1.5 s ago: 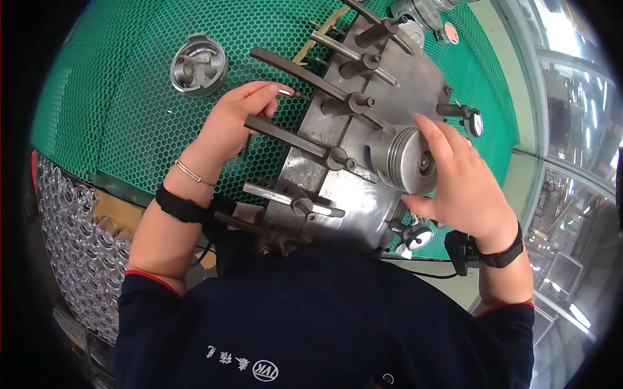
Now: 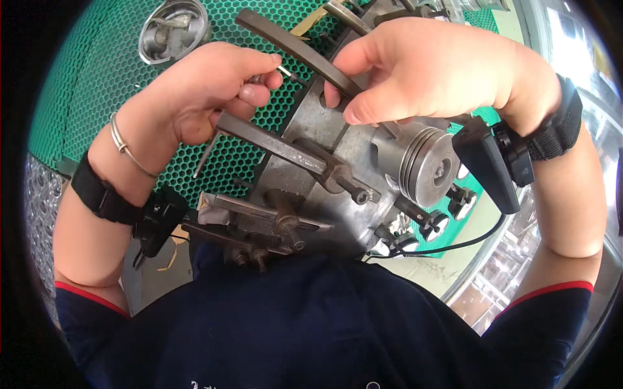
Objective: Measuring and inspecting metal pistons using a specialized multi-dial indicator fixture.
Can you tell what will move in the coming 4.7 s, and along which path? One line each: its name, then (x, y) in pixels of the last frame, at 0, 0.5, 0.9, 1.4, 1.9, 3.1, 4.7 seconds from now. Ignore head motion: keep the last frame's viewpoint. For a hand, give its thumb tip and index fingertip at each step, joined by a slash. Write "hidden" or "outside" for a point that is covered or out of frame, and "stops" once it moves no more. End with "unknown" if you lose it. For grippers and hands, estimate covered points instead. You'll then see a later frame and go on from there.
L-shaped steel hex key: (226, 119) (297, 61) (294, 54) (325, 79) (328, 82) (244, 58) (247, 49)
long dark steel bar on post: (316, 61) (325, 63) (339, 63) (347, 65) (349, 66) (363, 62) (349, 68)
left hand: (271, 69)/(271, 85) (306, 74)/(300, 84) (302, 73)/(288, 85) (311, 110)/(317, 87) (313, 107)/(320, 90) (184, 39)/(201, 32) (158, 32)/(195, 11)
right hand: (350, 120)/(343, 106) (361, 119)/(356, 106) (349, 135)/(344, 120) (352, 135)/(345, 123) (428, 121)/(407, 109) (389, 152)/(357, 128) (411, 220)/(465, 129)

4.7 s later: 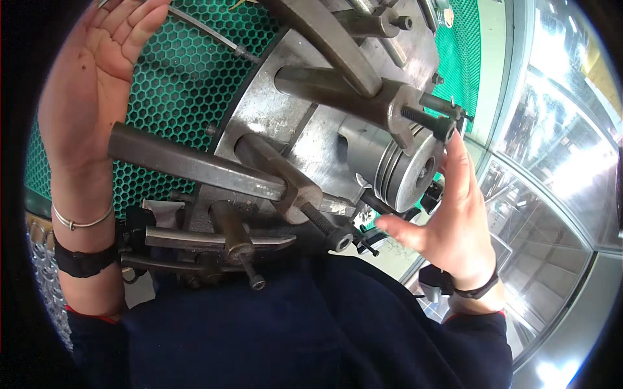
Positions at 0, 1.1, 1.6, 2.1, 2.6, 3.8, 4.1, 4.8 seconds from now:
L-shaped steel hex key: (190, 21) (165, 18) (163, 167) (170, 170) (213, 49) outside outside (274, 3)
grooved silver piston: (391, 163) (391, 160) (396, 160) (395, 159) hidden (422, 100) (428, 103) (428, 103)
short steel bar on post: (380, 24) (380, 24) (380, 24) (380, 24) (380, 24) (380, 24) (380, 24) (347, 12)
right hand: (382, 220)/(450, 121) (393, 201)/(440, 110) (397, 197)/(441, 109) (397, 198)/(441, 110) unknown

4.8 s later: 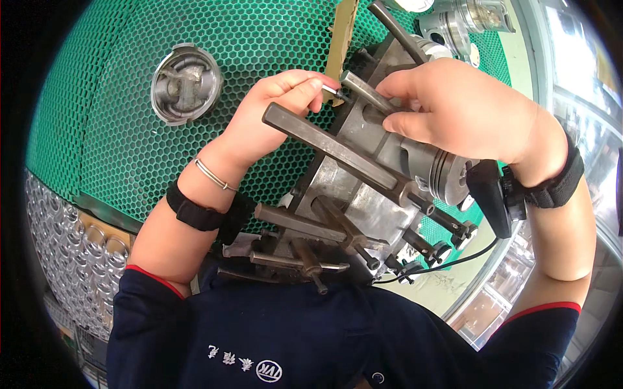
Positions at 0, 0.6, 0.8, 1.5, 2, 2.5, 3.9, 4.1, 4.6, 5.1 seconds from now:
L-shaped steel hex key: (328, 89) (274, 162) (278, 155) (276, 146) (275, 145) (267, 164) (276, 148) (268, 176) (302, 84) (306, 83)
grooved silver piston: (438, 172) (438, 172) (438, 172) (438, 172) (438, 172) (438, 172) (438, 172) (438, 172) (438, 172) (441, 159)
brown cardboard piece: (342, 41) (304, 42) (302, 53) stops
short steel bar on post: (382, 102) (381, 101) (379, 102) (396, 96) (394, 100) (397, 101) (395, 100) (392, 99) (399, 99) (399, 99)
left hand: (317, 83)/(335, 90) (324, 81)/(324, 103) (325, 83)/(324, 103) (326, 75)/(324, 103) (324, 76)/(320, 104) (324, 82)/(314, 105) (331, 79)/(337, 100) (324, 90)/(325, 103) (302, 100)/(290, 104) (306, 99)/(293, 107)
right hand: (397, 124)/(388, 100) (395, 131)/(384, 102) (399, 128)/(388, 104) (415, 131)/(397, 116) (417, 144)/(389, 119) (418, 136)/(401, 120) (416, 133)/(397, 115) (415, 134)/(396, 115) (464, 184)/(472, 113) (442, 197)/(468, 120)

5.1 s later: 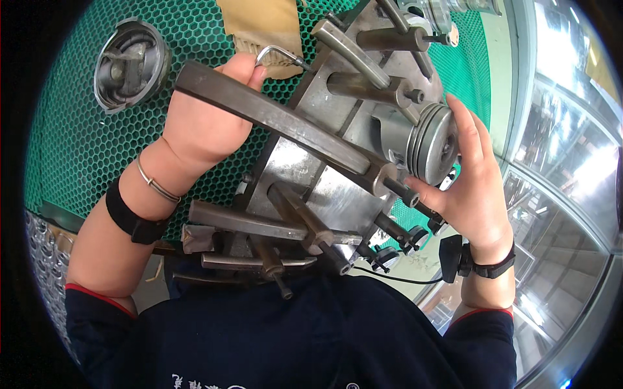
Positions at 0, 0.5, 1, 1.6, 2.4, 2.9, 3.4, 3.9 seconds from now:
L-shaped steel hex key: (263, 53) (263, 53) (124, 161) (428, 253) (388, 186) (390, 191) (390, 201) (394, 194)
grooved silver piston: (419, 139) (420, 142) (435, 136) (435, 136) (440, 162) (440, 173) stops
white-faced dial indicator on post: hidden hidden (444, 179) (444, 179) (444, 179) (428, 166) (406, 149) (391, 139)
left hand: (262, 72)/(247, 81) (261, 74)/(247, 80) (119, 68)/(133, 77) (441, 254)/(476, 236) (406, 163)/(449, 133) (407, 158)/(423, 145) (401, 151)/(421, 137) (404, 156)/(424, 142)
right hand: (418, 180)/(451, 97) (420, 184)/(453, 96) (462, 287)/(498, 261) (419, 265)/(412, 264) (400, 171)/(388, 176) (407, 157)/(396, 167) (412, 156)/(398, 168) (405, 156)/(407, 170)

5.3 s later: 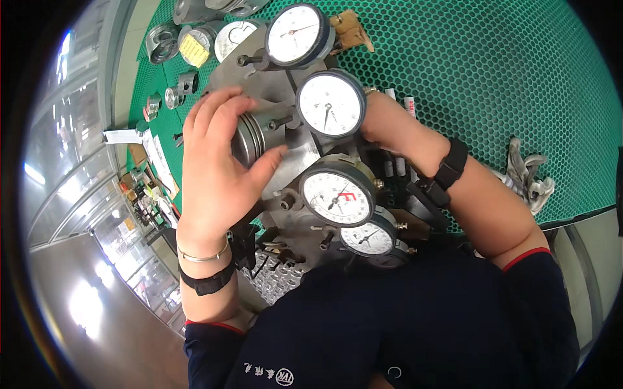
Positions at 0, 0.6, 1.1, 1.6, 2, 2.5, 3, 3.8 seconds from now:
L-shaped steel hex key: hidden (355, 72) hidden hidden hidden hidden (423, 59) (412, 71)
white-faced dial indicator on post: (330, 104) (329, 106) (328, 107) (333, 107) (328, 108) (325, 110) (324, 109) (306, 114)
left hand: (269, 148)/(255, 102) (290, 136)/(283, 106) (286, 135)/(280, 106) (261, 155)/(232, 102) (281, 139)/(272, 101) (285, 138)/(280, 108) (285, 140)/(282, 109) (276, 141)/(270, 108)
right hand: (337, 112)/(340, 107) (354, 78)/(363, 84) (351, 97)/(350, 98) (338, 99)/(342, 114) (335, 99)/(343, 109) (336, 98)/(342, 110) (406, 67)/(406, 83) (440, 52)/(430, 43)

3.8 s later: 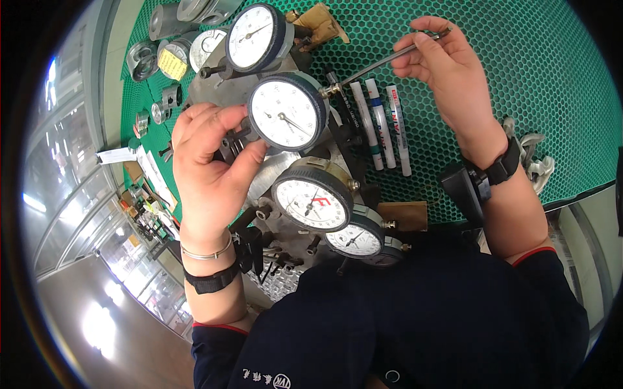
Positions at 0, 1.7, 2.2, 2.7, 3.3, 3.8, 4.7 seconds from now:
L-shaped steel hex key: (391, 57) (423, 105) (339, 86) (339, 85) (399, 146) (400, 152) (419, 121)
grooved silver piston: (234, 146) (228, 153) (231, 147) (231, 147) (231, 147) (233, 146) (214, 130)
left hand: (256, 146)/(245, 114) (253, 167)/(202, 102) (255, 166)/(204, 103) unknown
right hand: (419, 34)/(407, 26) (420, 37)/(399, 59) (349, 85)/(345, 97) (346, 87)/(347, 83) (357, 82)/(358, 103) (338, 84)/(346, 107) (372, 42)/(396, 70)

